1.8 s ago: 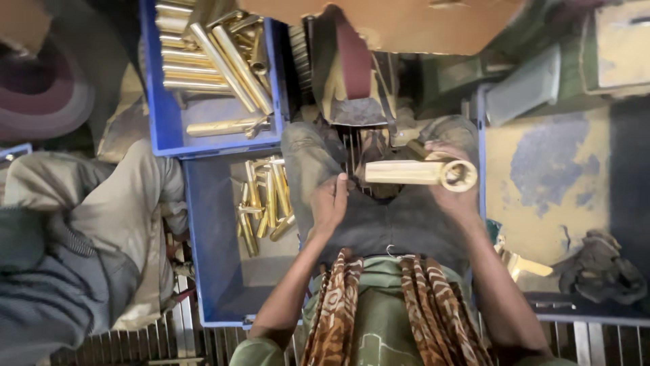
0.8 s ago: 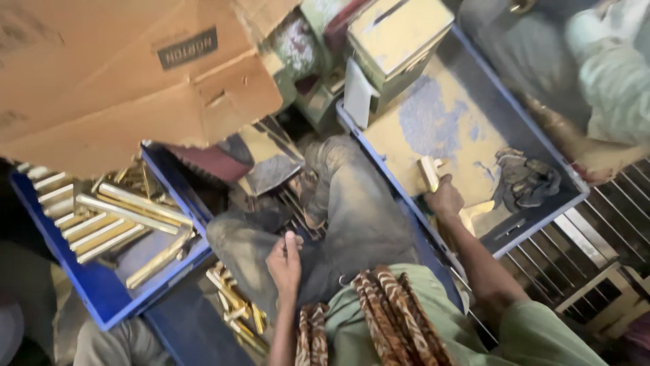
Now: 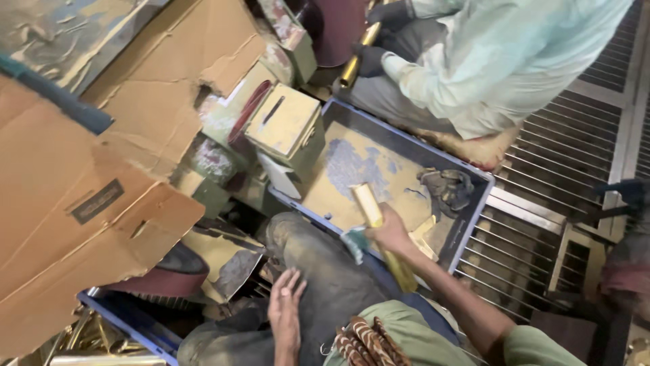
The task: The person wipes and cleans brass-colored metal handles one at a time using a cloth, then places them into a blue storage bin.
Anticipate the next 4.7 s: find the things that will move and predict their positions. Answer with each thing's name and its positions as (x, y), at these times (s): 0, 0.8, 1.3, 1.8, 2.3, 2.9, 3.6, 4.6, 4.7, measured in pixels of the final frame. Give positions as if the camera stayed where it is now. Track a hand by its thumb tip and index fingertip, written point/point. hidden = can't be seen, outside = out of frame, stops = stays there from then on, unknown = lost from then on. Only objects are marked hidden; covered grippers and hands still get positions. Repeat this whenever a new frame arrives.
brass faucet-shaped handle: (378, 226) (291, 288) (285, 263) (272, 295) (271, 294) (247, 291) (261, 291) (262, 296) (261, 288)
small teal cloth: (354, 242) (286, 323) (264, 339) (249, 349) (258, 343) (221, 341) (243, 338) stops
left hand: (284, 288)/(288, 272) (272, 307)/(278, 297) (241, 348)/(246, 325) outside/(239, 334) (228, 347)/(247, 320) (224, 340)/(208, 336) (228, 333)/(238, 319) (240, 334)/(240, 319) (234, 336)/(234, 321)
right hand: (368, 231)/(376, 212) (319, 297)/(302, 276) (284, 287)/(281, 261) (282, 304)/(271, 287) (276, 302)/(261, 287) (268, 301)/(253, 288) (276, 297)/(267, 273) (272, 288)/(255, 278) (275, 292)/(263, 273)

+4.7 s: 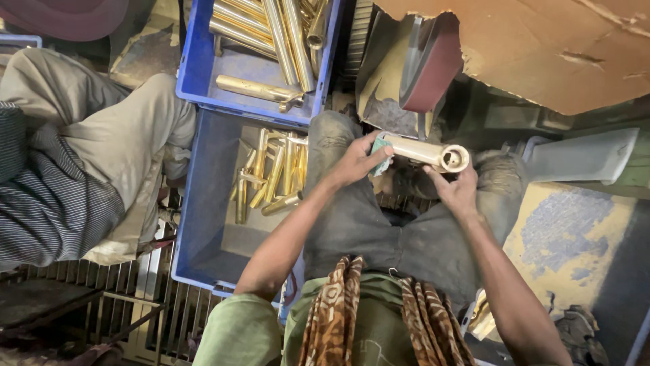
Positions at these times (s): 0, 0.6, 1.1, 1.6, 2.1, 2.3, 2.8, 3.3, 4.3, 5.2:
brass faucet-shaped handle: (437, 157) (432, 155) (431, 151) (425, 150) (423, 151) (424, 151) (426, 149) (439, 142) (427, 135) (423, 145)
small teal cloth: (381, 155) (377, 134) (386, 123) (382, 116) (381, 116) (382, 115) (382, 116) (391, 134) (388, 124) (375, 115)
left hand: (391, 150)/(397, 140) (379, 127)/(382, 118) (388, 112)/(391, 101) (385, 103)/(388, 109) (385, 103)/(387, 109) (383, 102)/(386, 108) (383, 104)/(385, 109) (394, 131)/(384, 119) (397, 124)/(387, 111) (378, 105)/(385, 109)
right hand: (427, 169)/(445, 149) (422, 163)/(434, 141) (419, 159)/(430, 140) (414, 152)/(422, 140) (413, 152)/(420, 141) (413, 152)/(420, 142) (415, 149)/(423, 132) (424, 157)/(441, 134) (415, 145)/(427, 124) (411, 142)/(424, 128)

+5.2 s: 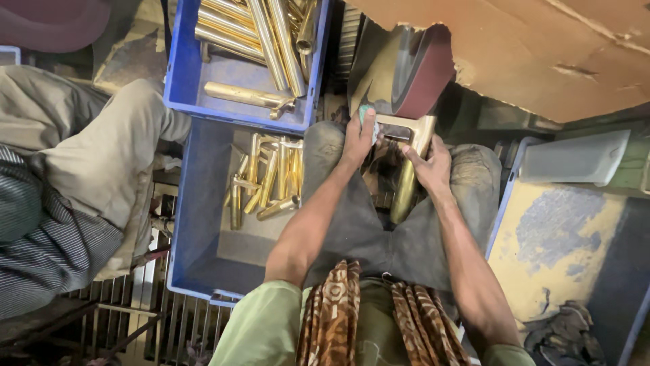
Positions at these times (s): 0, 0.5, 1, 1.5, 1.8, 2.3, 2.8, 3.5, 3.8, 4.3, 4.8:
brass faucet-shaped handle: (416, 150) (411, 149) (419, 157) (459, 169) (464, 169) (464, 161) (450, 159) (442, 157) (442, 154) (432, 155) (432, 155)
small teal cloth: (369, 121) (368, 121) (379, 123) (397, 188) (399, 178) (404, 165) (403, 159) (398, 145) (398, 141) (391, 139) (390, 138)
left hand: (372, 112)/(378, 115) (368, 108)/(378, 117) (374, 112)/(390, 126) (408, 202)/(407, 169) (411, 194)/(407, 157) (412, 174)/(411, 143) (408, 157)/(407, 135) (403, 138)/(410, 134) (403, 135)/(409, 132) (394, 131)/(399, 129) (394, 129)/(400, 128)
right hand: (405, 148)/(417, 134) (399, 147)/(415, 136) (406, 155)/(428, 145) (447, 173)/(469, 152) (444, 176)/(466, 155) (447, 177)/(467, 154) (442, 174)/(450, 153) (434, 160)/(444, 146) (434, 155)/(443, 143) (425, 153)/(432, 143) (424, 150)/(429, 143)

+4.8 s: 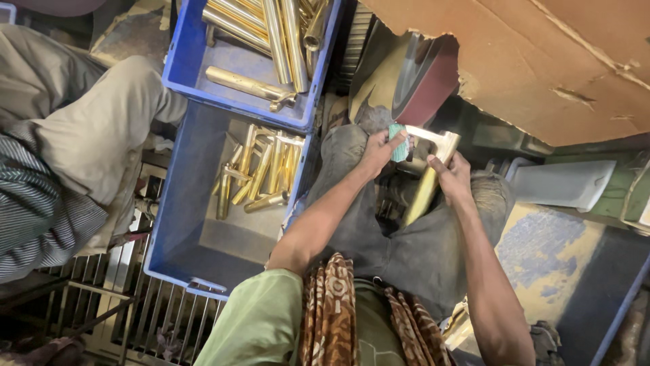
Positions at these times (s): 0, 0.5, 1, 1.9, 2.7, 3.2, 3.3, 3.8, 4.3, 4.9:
brass faucet-shaped handle: (438, 163) (445, 162) (441, 163) (435, 163) (436, 163) (430, 162) (431, 162) (427, 161) (423, 210) (413, 214)
small teal cloth: (398, 142) (403, 146) (400, 144) (395, 142) (393, 140) (389, 142) (390, 141) (386, 140) (397, 189) (394, 190)
left hand: (403, 133)/(408, 133) (408, 137)/(413, 138) (406, 136)/(410, 135) (402, 133)/(407, 134) (400, 131)/(405, 132) (396, 132)/(401, 135) (395, 133)/(401, 135) (393, 129)/(398, 132) (402, 187)/(412, 179) (404, 186)/(408, 187)
right hand: (430, 158)/(435, 151) (437, 163)/(449, 148) (434, 159)/(440, 149) (429, 157)/(434, 146) (428, 157)/(436, 142) (422, 156)/(428, 142) (424, 155)/(431, 142) (419, 154)/(424, 144) (401, 221)/(435, 217) (394, 229)/(426, 224)

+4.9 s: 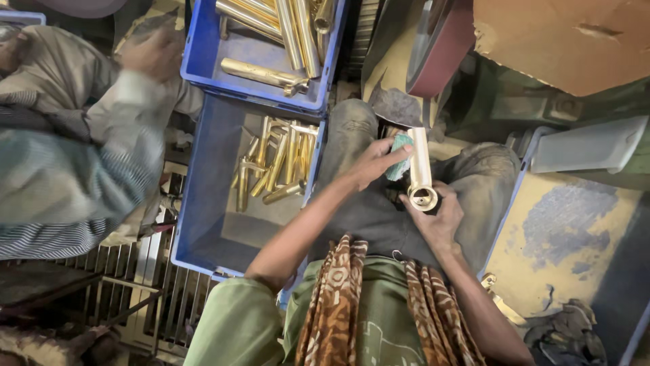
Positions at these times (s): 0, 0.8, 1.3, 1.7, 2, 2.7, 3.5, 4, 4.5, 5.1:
brass faucet-shaped handle: (421, 179) (410, 200) (432, 191) (465, 158) (466, 146) (464, 131) (462, 118) (459, 117) (457, 120) (465, 129)
small teal cloth: (400, 157) (415, 173) (387, 136) (394, 142) (409, 136) (414, 127) (413, 115) (409, 112) (408, 115) (410, 122)
left hand: (410, 150)/(415, 153) (421, 187)/(433, 177) (390, 136)/(403, 130) (405, 158)/(406, 143) (418, 150)/(415, 121) (426, 134)/(423, 120) (428, 119)/(424, 113) (421, 112)/(422, 112) (420, 111)/(425, 110) (417, 116)/(423, 118)
right hand: (403, 197)/(436, 187) (417, 201)/(424, 171) (437, 185)/(444, 172) (481, 160)/(482, 146) (471, 150)/(481, 140) (467, 136)/(476, 123) (461, 118)/(472, 110) (458, 130)/(464, 112) (461, 138)/(464, 119) (459, 146)/(463, 144)

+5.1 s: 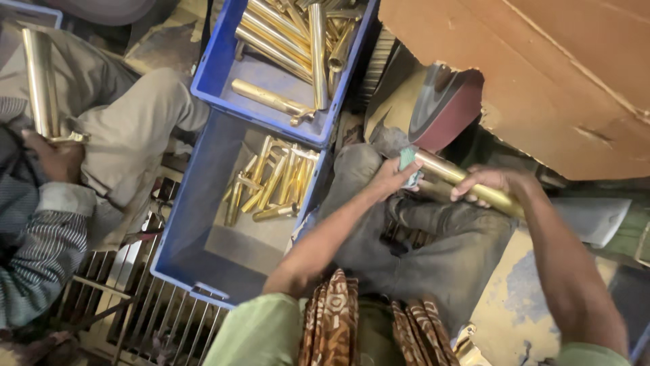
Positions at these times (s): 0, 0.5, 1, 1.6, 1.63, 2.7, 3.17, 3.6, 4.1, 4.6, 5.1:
brass faucet-shaped handle: (462, 180) (462, 225) (468, 242) (374, 197) (374, 195) (363, 185) (363, 186) (365, 187) (364, 185) (374, 190) (377, 194)
small teal cloth: (409, 166) (417, 221) (447, 225) hidden hidden hidden hidden hidden hidden hidden hidden
phone in a clear plastic pouch: (590, 219) (590, 219) (590, 219) (598, 204) (600, 203) (593, 262) (589, 260) (588, 260) (582, 251) (570, 212) (577, 204)
left hand: (417, 162)/(422, 163) (431, 230)/(433, 213) (469, 242)/(465, 206) (377, 188)/(363, 176) (376, 185)/(362, 177) (366, 176)/(352, 176) (366, 176)/(354, 176) (368, 176)/(357, 177) (368, 175)/(356, 174) (374, 179)/(367, 173) (388, 195)/(376, 179)
right hand: (455, 196)/(458, 193) (441, 259)/(464, 239) (443, 231)/(465, 214) (558, 207)/(571, 216) (559, 207)/(568, 217) (597, 280)/(566, 230) (596, 280)/(562, 230) (596, 280)/(566, 231) (590, 274)/(556, 231) (568, 252)/(549, 234) (451, 241)/(456, 235)

